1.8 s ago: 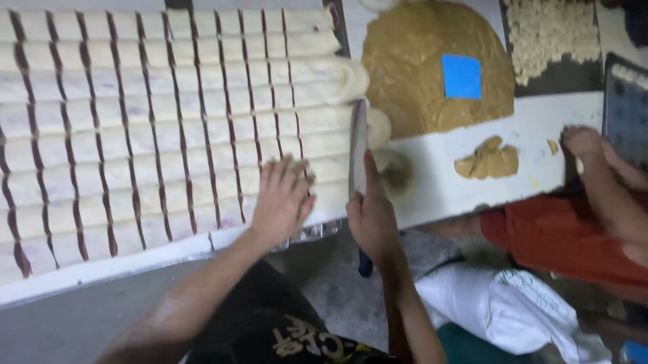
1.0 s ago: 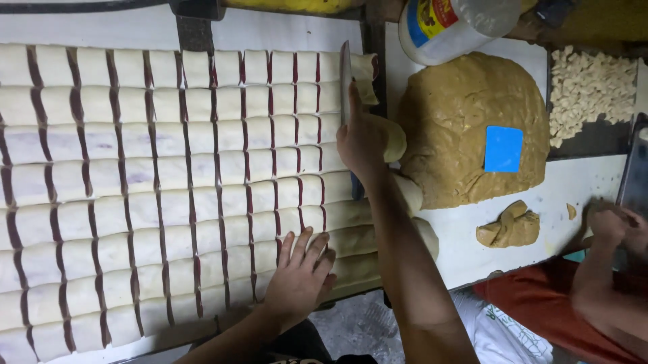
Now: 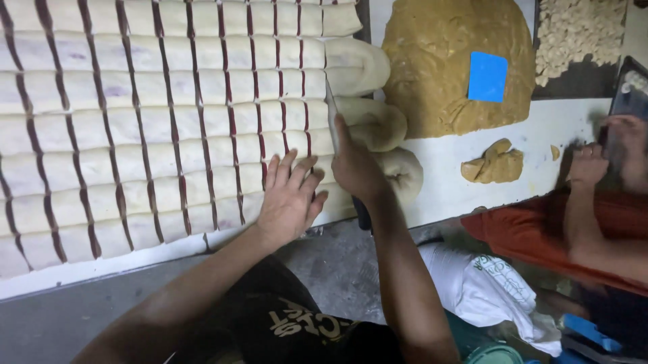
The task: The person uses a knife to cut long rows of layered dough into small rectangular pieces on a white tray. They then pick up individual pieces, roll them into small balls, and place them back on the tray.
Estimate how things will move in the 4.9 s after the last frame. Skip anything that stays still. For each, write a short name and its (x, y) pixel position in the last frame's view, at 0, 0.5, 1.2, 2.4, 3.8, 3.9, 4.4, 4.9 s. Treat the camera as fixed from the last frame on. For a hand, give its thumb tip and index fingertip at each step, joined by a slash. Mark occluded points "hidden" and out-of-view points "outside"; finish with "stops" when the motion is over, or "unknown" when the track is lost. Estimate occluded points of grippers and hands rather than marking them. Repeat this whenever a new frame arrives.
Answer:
knife with blue handle: (339, 147) (358, 258) (373, 129) (416, 117) (356, 28) (356, 28) (354, 3) (359, 71)
left hand: (325, 194)/(321, 174) (322, 198)/(320, 181) (323, 195)/(321, 179) (370, 14)/outside (326, 92)/(324, 68) (328, 63)/(326, 42) (335, 7)/outside (331, 12)/outside
right hand: (337, 157)/(335, 117) (350, 294)/(349, 243) (363, 140)/(375, 94) (403, 140)/(428, 105) (346, 46)/(352, 1) (348, 46)/(352, 3) (344, 24)/outside (354, 82)/(357, 42)

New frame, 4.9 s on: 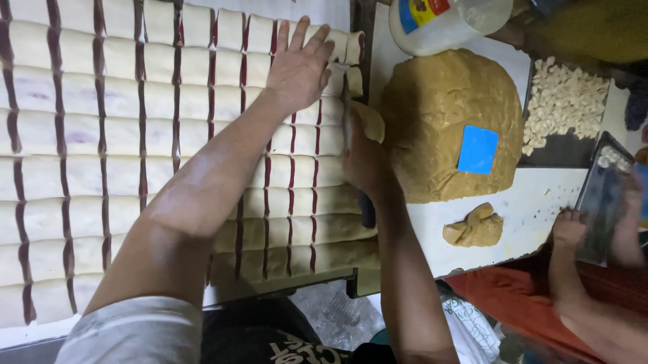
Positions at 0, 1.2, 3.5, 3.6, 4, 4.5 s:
knife with blue handle: (351, 147) (337, 260) (254, 183) stops
long filled dough roll: (359, 243) (359, 243) (10, 346) hidden hidden hidden
left hand: (330, 71)/(332, 44) (332, 267)/(338, 233) outside unknown
right hand: (345, 150)/(353, 108) (344, 311)/(348, 268) (299, 241)/(298, 193) unknown

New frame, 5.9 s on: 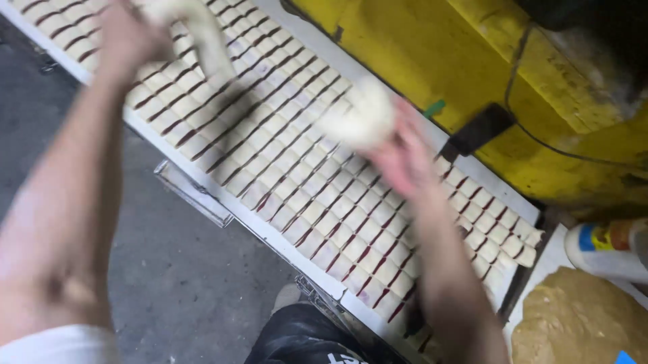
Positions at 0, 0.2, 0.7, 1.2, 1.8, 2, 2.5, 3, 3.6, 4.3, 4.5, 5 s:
small filled dough piece: (533, 237) (533, 237) (533, 237) (536, 233) (462, 266) (407, 264) (416, 274) (407, 291) (399, 307) (444, 351) outside outside
left hand: (181, 70)/(170, 54) (198, 42)/(180, 26) (342, 220)/(341, 184) (353, 223)/(360, 191) (366, 231)/(359, 197) (407, 272)/(407, 268) (417, 273)/(420, 261) (417, 275)/(418, 275) (402, 298)/(406, 289) (446, 337)/(466, 320) (469, 356)/(473, 354) (457, 357)/(466, 353)
right hand: (373, 143)/(373, 119) (230, 259)/(209, 228) (523, 256)/(522, 250) (538, 232)/(544, 218) (462, 268)/(477, 256) (412, 269)/(418, 257) (434, 277)/(430, 269) (411, 293)/(421, 280) (403, 312)/(415, 297) outside/(467, 356) outside outside/(482, 357)

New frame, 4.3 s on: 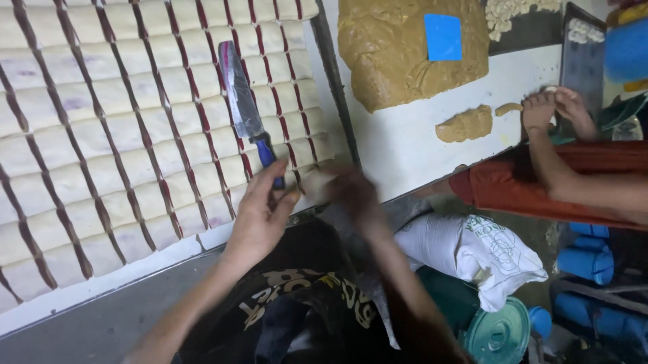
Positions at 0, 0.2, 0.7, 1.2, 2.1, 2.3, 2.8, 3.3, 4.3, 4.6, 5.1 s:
knife with blue handle: (249, 116) (249, 116) (249, 116) (249, 116) (254, 128) (254, 119) (271, 119) outside hidden outside outside
small filled dough piece: (316, 185) (361, 165) (348, 165) (353, 163) hidden hidden hidden hidden hidden hidden hidden
left hand: (292, 197)/(292, 164) (325, 183)/(327, 176) (329, 176)/(332, 166) (344, 160)/(341, 155) (158, 189)/(115, 161) (151, 183)/(108, 158) (96, 203)/(39, 177) (112, 245)/(8, 210) outside outside unknown
right hand: (330, 186)/(332, 170) (369, 163)/(368, 150) (350, 163)/(346, 151) (355, 153)/(349, 146) (269, 176)/(271, 153) (255, 175)/(256, 143) (276, 159)/(263, 149) (7, 331)/outside unknown

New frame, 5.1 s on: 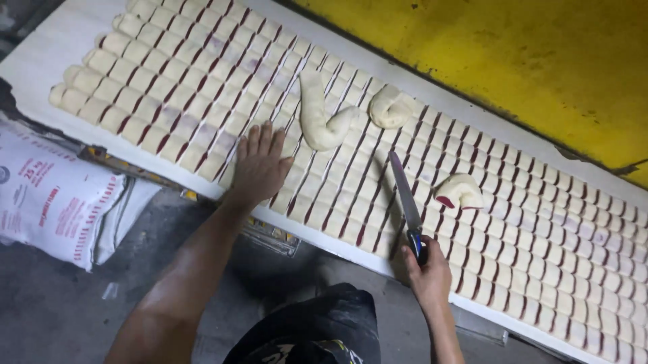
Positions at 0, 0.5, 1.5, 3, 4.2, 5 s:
knife with blue handle: (409, 212) (397, 203) stops
long filled dough roll: (319, 123) (315, 102) (293, 127) (245, 79) (270, 100) (261, 89)
left hand: (291, 162)/(281, 133) (290, 156)/(281, 128) (240, 58)/(239, 53) (232, 84)/(245, 38) (300, 111)/(302, 99) (243, 75)/(243, 51)
right hand: (403, 250)/(420, 241) (300, 97)/(312, 90) (290, 125)/(301, 114) (229, 67)/(244, 56) (304, 114)/(313, 102) (279, 82)/(297, 70)

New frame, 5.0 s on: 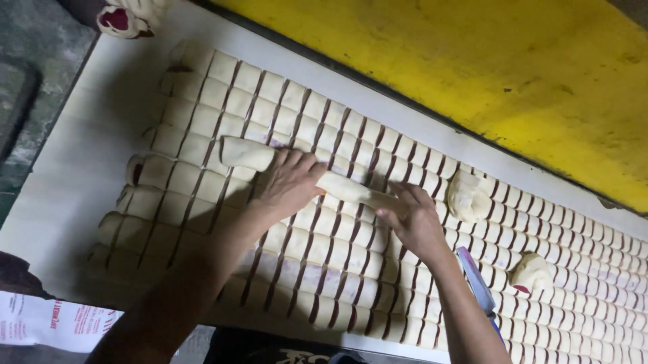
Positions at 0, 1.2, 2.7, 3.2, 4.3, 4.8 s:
long filled dough roll: (324, 180) (320, 179) (319, 171) (315, 174) (334, 183) (351, 186)
left hand: (323, 194)/(324, 167) (269, 176)/(270, 139) (317, 188)/(321, 159) (352, 203)/(362, 176) (391, 216)/(406, 202) (335, 188)/(349, 170)
right hand: (379, 212)/(391, 188) (275, 192)/(285, 153) (319, 190)/(329, 167) (362, 206)/(365, 182) (432, 232)/(434, 215) (465, 222)/(475, 211)

